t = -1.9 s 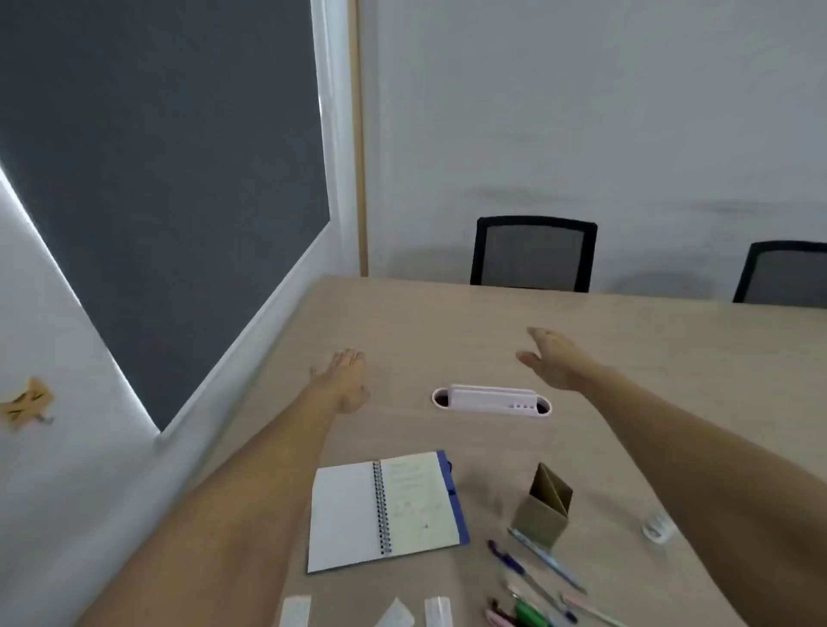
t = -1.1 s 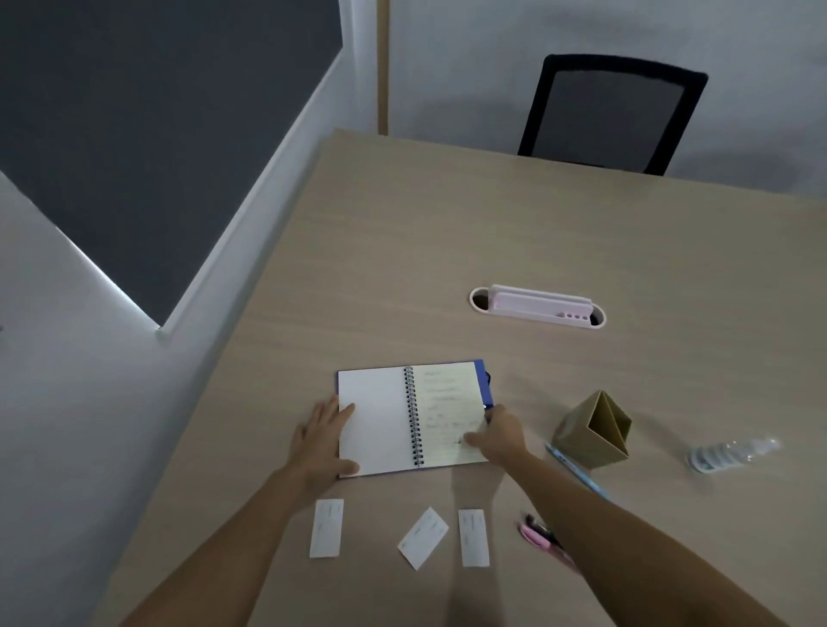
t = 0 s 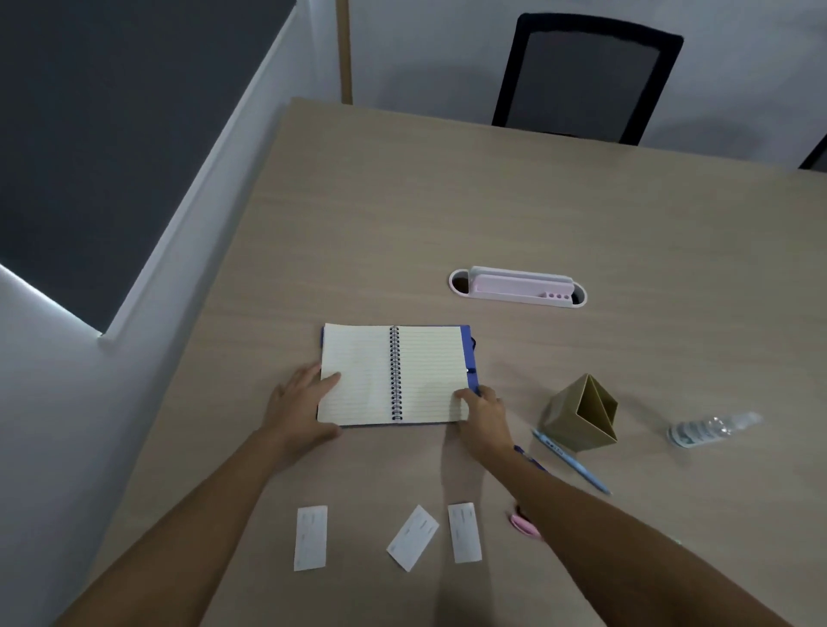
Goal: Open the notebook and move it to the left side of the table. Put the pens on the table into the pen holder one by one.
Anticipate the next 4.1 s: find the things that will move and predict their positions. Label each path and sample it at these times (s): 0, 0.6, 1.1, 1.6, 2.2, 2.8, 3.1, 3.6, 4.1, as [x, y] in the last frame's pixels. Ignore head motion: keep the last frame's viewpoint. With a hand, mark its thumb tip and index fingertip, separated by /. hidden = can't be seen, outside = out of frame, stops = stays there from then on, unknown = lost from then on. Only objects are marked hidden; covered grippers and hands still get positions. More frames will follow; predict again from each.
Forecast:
spiral notebook with blue cover: [395, 375] [389, 335] stops
dark blue capped ballpoint pen: [531, 460] [531, 460] [531, 460] [549, 479] [583, 409] [594, 414] stops
pink and mint green pen: [636, 525] [636, 525] [636, 525] [616, 505] [653, 390] [606, 388] stops
light blue pen: [571, 462] [571, 462] [571, 462] [571, 462] [571, 462] [562, 456] [576, 476] [670, 400] [601, 425]
white and pale blue pen: [552, 506] [552, 506] [552, 506] [552, 506] [552, 506] [557, 518] [551, 508] [612, 386] hidden
left hand: [341, 431]/[335, 371] [334, 384]/[329, 327] [489, 444]/[491, 416] [531, 482]/[536, 481] [601, 411]/[596, 406] [540, 496]/[544, 486] [534, 501]/[535, 501] [633, 375]/[628, 366] [614, 399]/[603, 385]
right hand: [471, 418]/[459, 394] [455, 385]/[445, 360] [631, 386]/[625, 375] [644, 526]/[644, 515] [671, 391]/[654, 395] [589, 473]/[585, 455] [612, 487]/[608, 483] [691, 400]/[673, 405] [629, 443]/[631, 430]

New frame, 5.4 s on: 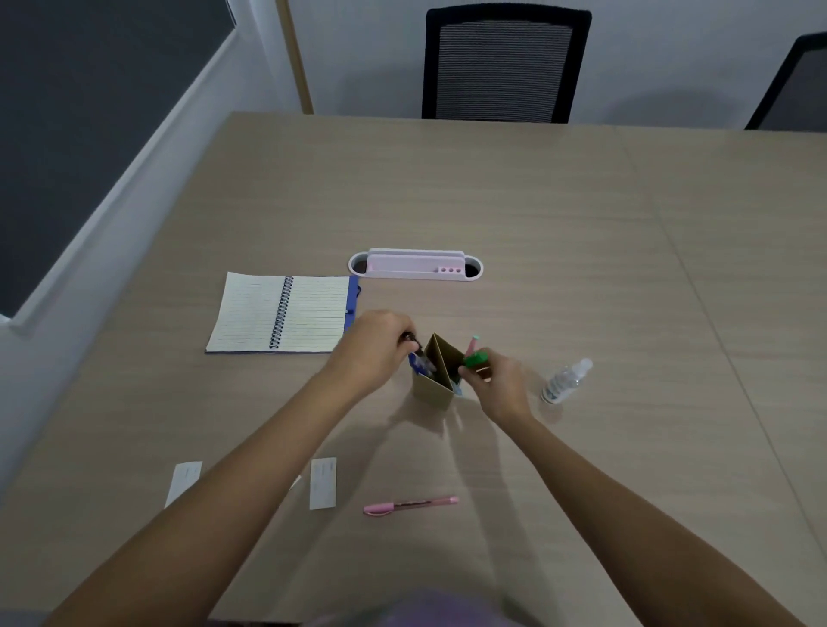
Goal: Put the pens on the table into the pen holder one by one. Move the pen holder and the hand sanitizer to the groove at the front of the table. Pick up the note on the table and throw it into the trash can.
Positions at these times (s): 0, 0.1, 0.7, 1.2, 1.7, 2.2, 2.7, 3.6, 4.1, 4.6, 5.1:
tan divided pen holder: [438, 370] [438, 370] [440, 373] [430, 355] [441, 342] [412, 283] [409, 275] stops
clear hand sanitizer bottle: [565, 381] [565, 381] [565, 381] [565, 381] [565, 381] [565, 381] [565, 381] [496, 319] [452, 265] stops
black capped pen: [416, 346] [423, 350] [414, 245] stops
green and black marker: [474, 361] [463, 375] [399, 272] stops
pink capped pen: [411, 504] [411, 504] [424, 491] [460, 333] [412, 276] stops
left hand: [415, 338]/[415, 338] [424, 346]/[422, 348] [444, 375]/[406, 360] [425, 351]/[421, 336] [423, 330]/[418, 330] [395, 260]/[401, 271] [387, 251]/[396, 272] [411, 374]/[400, 349] [413, 373]/[403, 349] [294, 423]/[299, 398] [188, 516]/[191, 473]
right hand: [462, 367]/[466, 362] [467, 382]/[474, 369] [445, 483]/[442, 476] [455, 333]/[456, 342] [465, 362]/[468, 333] [434, 302]/[426, 295] [428, 302]/[429, 289] [478, 336]/[492, 331] [442, 293]/[460, 279] [383, 438]/[388, 421] [309, 508]/[332, 481]

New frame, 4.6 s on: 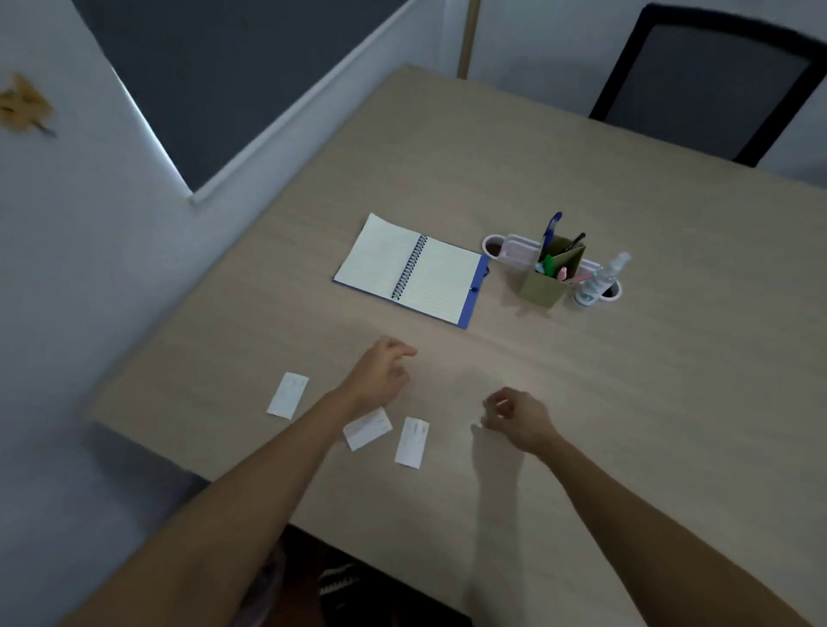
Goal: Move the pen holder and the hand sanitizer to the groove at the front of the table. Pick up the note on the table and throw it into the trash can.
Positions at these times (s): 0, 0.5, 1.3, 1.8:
white paper note: [287, 396] [287, 400] [156, 517] outside
white paper note: [367, 429] [367, 429] [282, 444] [204, 574]
white paper note: [412, 442] [414, 456] [287, 452] [210, 578]
left hand: [405, 376]/[413, 355] [286, 422]/[295, 385] [196, 516]/[144, 499] outside/[165, 626]
right hand: [483, 424]/[489, 409] [395, 461]/[419, 444] [271, 461]/[288, 447] [206, 582]/[210, 574]

